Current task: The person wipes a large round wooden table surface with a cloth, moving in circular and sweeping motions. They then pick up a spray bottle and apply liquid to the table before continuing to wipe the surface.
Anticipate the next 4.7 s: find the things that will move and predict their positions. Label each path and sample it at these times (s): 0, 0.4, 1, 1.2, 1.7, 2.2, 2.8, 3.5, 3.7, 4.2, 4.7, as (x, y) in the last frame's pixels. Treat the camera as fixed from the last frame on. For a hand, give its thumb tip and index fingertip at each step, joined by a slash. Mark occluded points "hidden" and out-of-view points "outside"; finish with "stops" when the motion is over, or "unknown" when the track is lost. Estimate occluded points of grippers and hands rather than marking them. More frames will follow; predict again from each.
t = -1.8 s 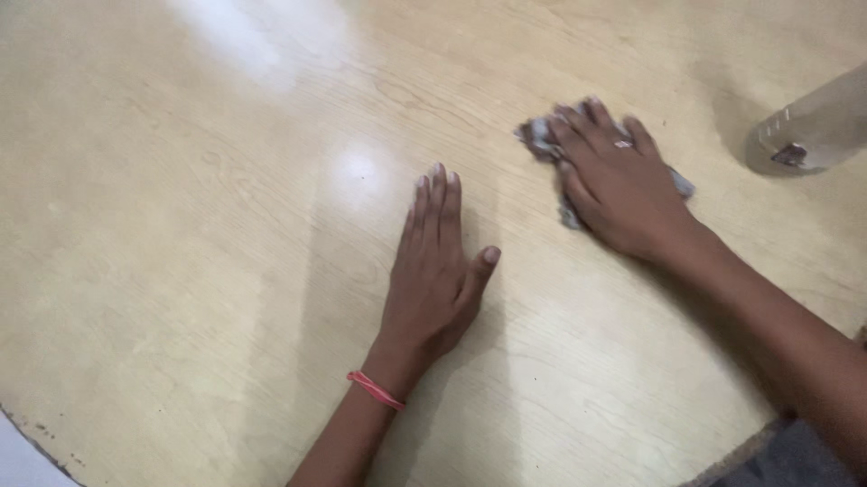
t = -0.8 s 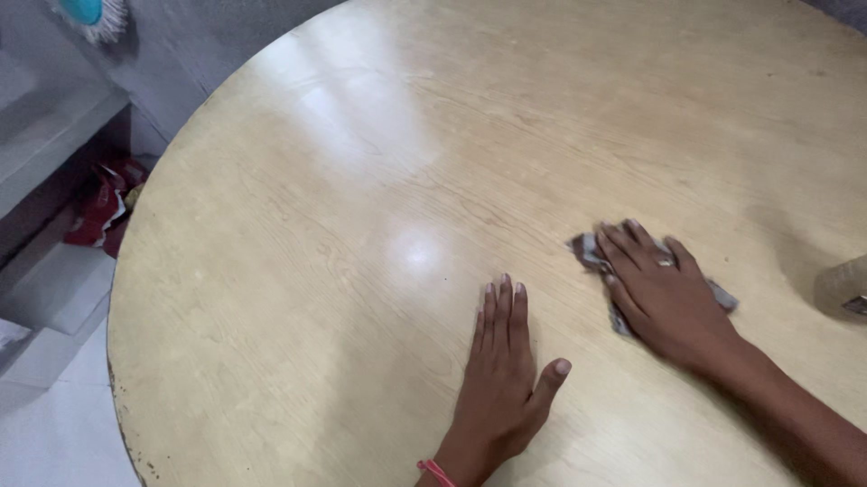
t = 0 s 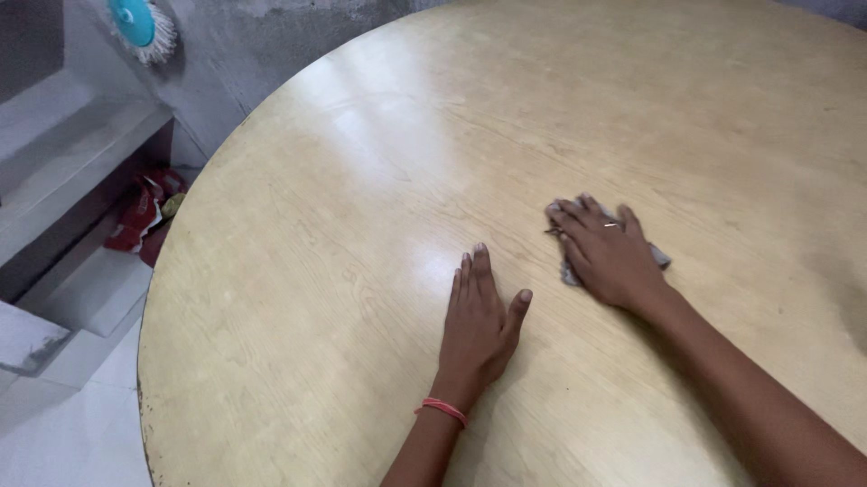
grey and brown patterned cloth: (607, 248) (671, 327) (563, 234) (622, 209) (619, 271) (567, 218) (692, 215) (650, 198) (713, 218) (599, 240) (703, 211)
left hand: (530, 290)/(478, 248) (546, 285)/(492, 241) (514, 298)/(473, 257) (501, 279)/(467, 246) (537, 228)/(499, 199) (562, 222)/(528, 188) (560, 216)/(525, 197) (547, 225)/(533, 200) (539, 225)/(528, 201) stops
right hand: (564, 240)/(554, 210) (618, 332)/(602, 278) (525, 232)/(515, 203) (583, 199)/(580, 171) (567, 278)/(562, 236) (527, 226)/(521, 194) (650, 206)/(658, 173) (611, 187)/(607, 161) (670, 213)/(672, 179) (557, 245)/(548, 212) (663, 198)/(678, 166)

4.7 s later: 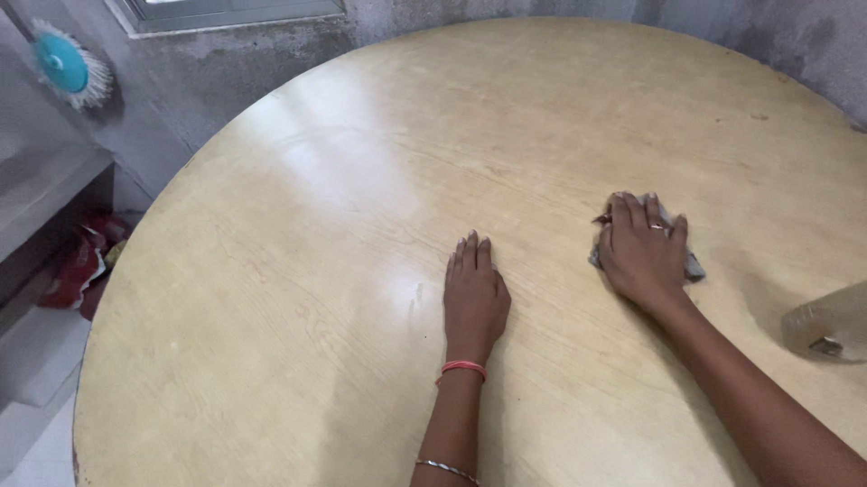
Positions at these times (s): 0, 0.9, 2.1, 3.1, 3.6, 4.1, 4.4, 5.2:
grey and brown patterned cloth: (648, 241) (605, 227) (692, 370) outside (610, 379) outside (485, 360) outside
left hand: (490, 269)/(483, 240) (485, 265)/(479, 239) (492, 279)/(485, 251) (496, 293)/(490, 262) (477, 288)/(472, 262) (390, 317)/(378, 292) (367, 320)/(371, 296) outside/(432, 440)
right hand: (608, 230)/(620, 197) (565, 219)/(562, 192) (637, 358)/(646, 308) outside/(614, 423) (560, 375)/(553, 324) outside/(434, 476) (445, 365)/(435, 321) outside/(463, 485)

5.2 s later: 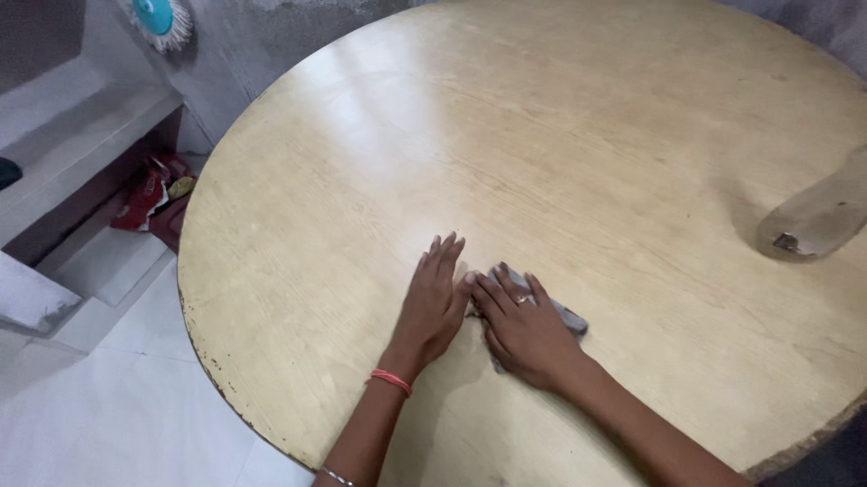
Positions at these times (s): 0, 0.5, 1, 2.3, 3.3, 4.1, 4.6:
grey and brown patterned cloth: (522, 311) (659, 264) (550, 212) (557, 168) (453, 78) (404, 65) (315, 59)
left hand: (469, 275)/(458, 242) (491, 274)/(464, 244) (505, 281)/(482, 250) (460, 246)/(424, 191) (367, 90)/(362, 66) (350, 88)/(347, 74) (292, 44)/(287, 25)
right hand: (488, 326)/(477, 281) (613, 270)/(612, 225) (523, 231)/(509, 197) (547, 190)/(546, 158) (440, 94)/(446, 72) (388, 75)/(402, 59) (298, 71)/(306, 54)

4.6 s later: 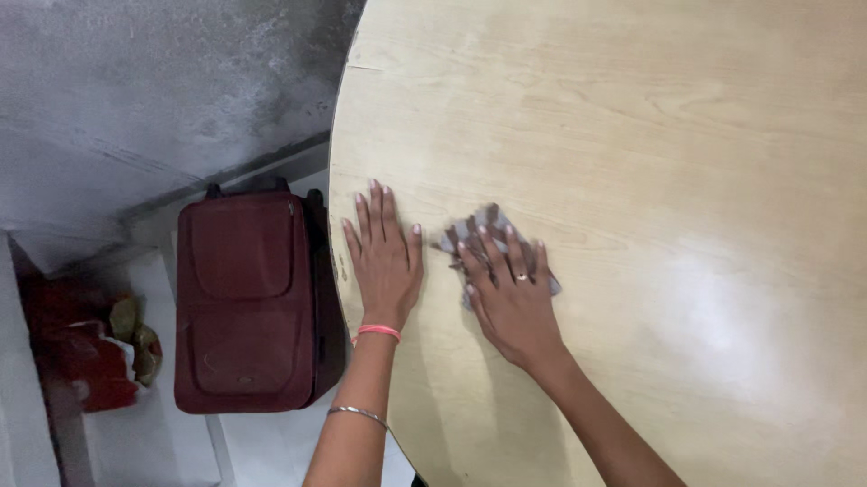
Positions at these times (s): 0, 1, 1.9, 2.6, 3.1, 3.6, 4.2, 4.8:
grey and brown patterned cloth: (496, 256) (431, 104) (425, 150) (420, 219) (475, 101) (373, 152) (481, 117) (463, 31)
left hand: (418, 228)/(385, 188) (405, 193)/(363, 154) (383, 209)/(341, 173) (382, 195)/(345, 164) (358, 166)/(340, 146) (292, 78)/(328, 68) (296, 68)/(329, 67) (296, 69)/(326, 67)
right hand: (472, 291)/(466, 247) (418, 131)/(412, 89) (411, 185)/(399, 139) (405, 262)/(395, 217) (453, 133)/(458, 83) (349, 184)/(346, 134) (446, 144)/(473, 95) (438, 61)/(452, 10)

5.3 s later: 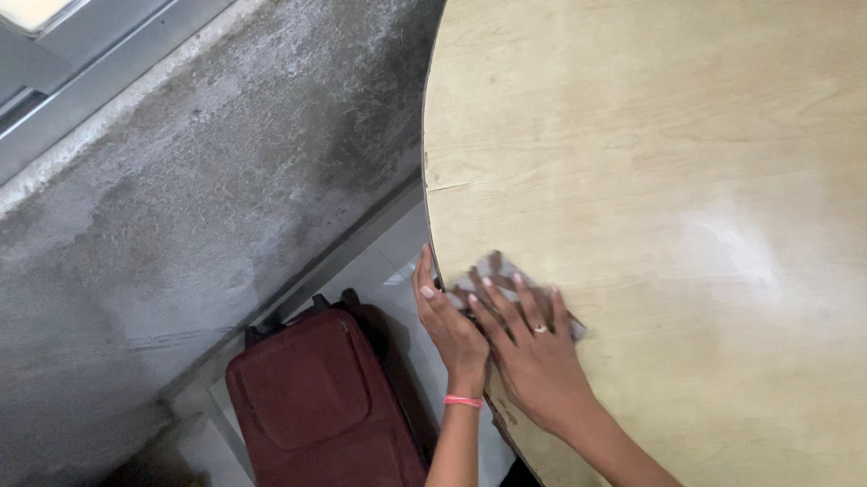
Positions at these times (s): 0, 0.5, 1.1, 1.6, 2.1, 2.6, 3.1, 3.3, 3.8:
grey and brown patterned cloth: (512, 302) (600, 199) (488, 223) (571, 261) (453, 188) (467, 231) (497, 88) (453, 165) (612, 163)
left hand: (424, 287)/(430, 247) (429, 279)/(436, 246) (507, 272)/(463, 229) (459, 273)/(425, 240) (448, 282)/(407, 257) (438, 264)/(399, 242) (461, 230)/(410, 208) (470, 236)/(419, 215) (543, 267)/(486, 225)
right hand: (491, 351)/(479, 297) (570, 230)/(577, 177) (482, 264)/(460, 217) (551, 301)/(537, 252) (436, 216)/(413, 188) (466, 286)/(431, 245) (477, 129)/(463, 82) (441, 209)/(421, 164) (584, 194)/(591, 143)

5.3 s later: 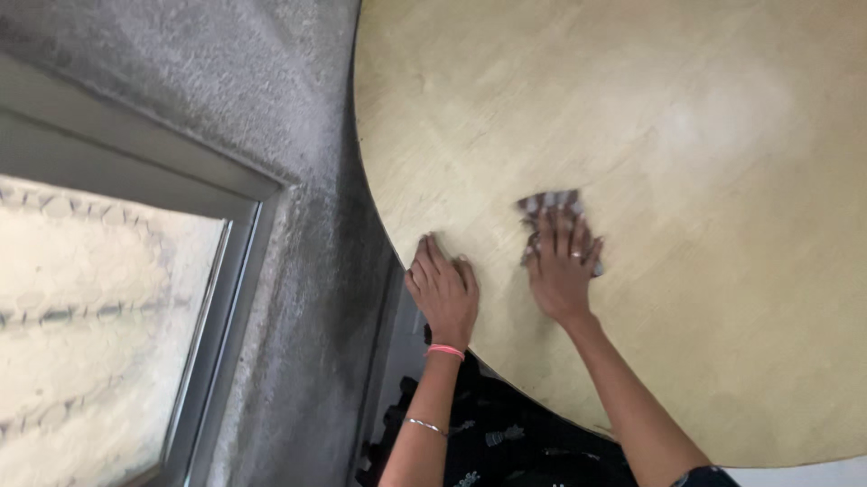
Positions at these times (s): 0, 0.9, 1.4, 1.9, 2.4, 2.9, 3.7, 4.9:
grey and brown patterned cloth: (557, 233) (599, 243) (515, 241) (557, 217) (545, 265) (535, 193) (523, 208) (624, 146)
left hand: (467, 259)/(432, 232) (493, 236)/(471, 189) (488, 238)/(473, 198) (500, 233)/(479, 187) (505, 228)/(491, 182) (500, 233)/(483, 187) (503, 236)/(482, 185) (489, 165)/(489, 126)
right hand: (529, 250)/(546, 211) (569, 263)/(599, 225) (494, 275)/(492, 228) (532, 240)/(553, 200) (532, 299)/(526, 251) (509, 224)/(520, 179) (503, 239)/(507, 195) (597, 156)/(622, 126)

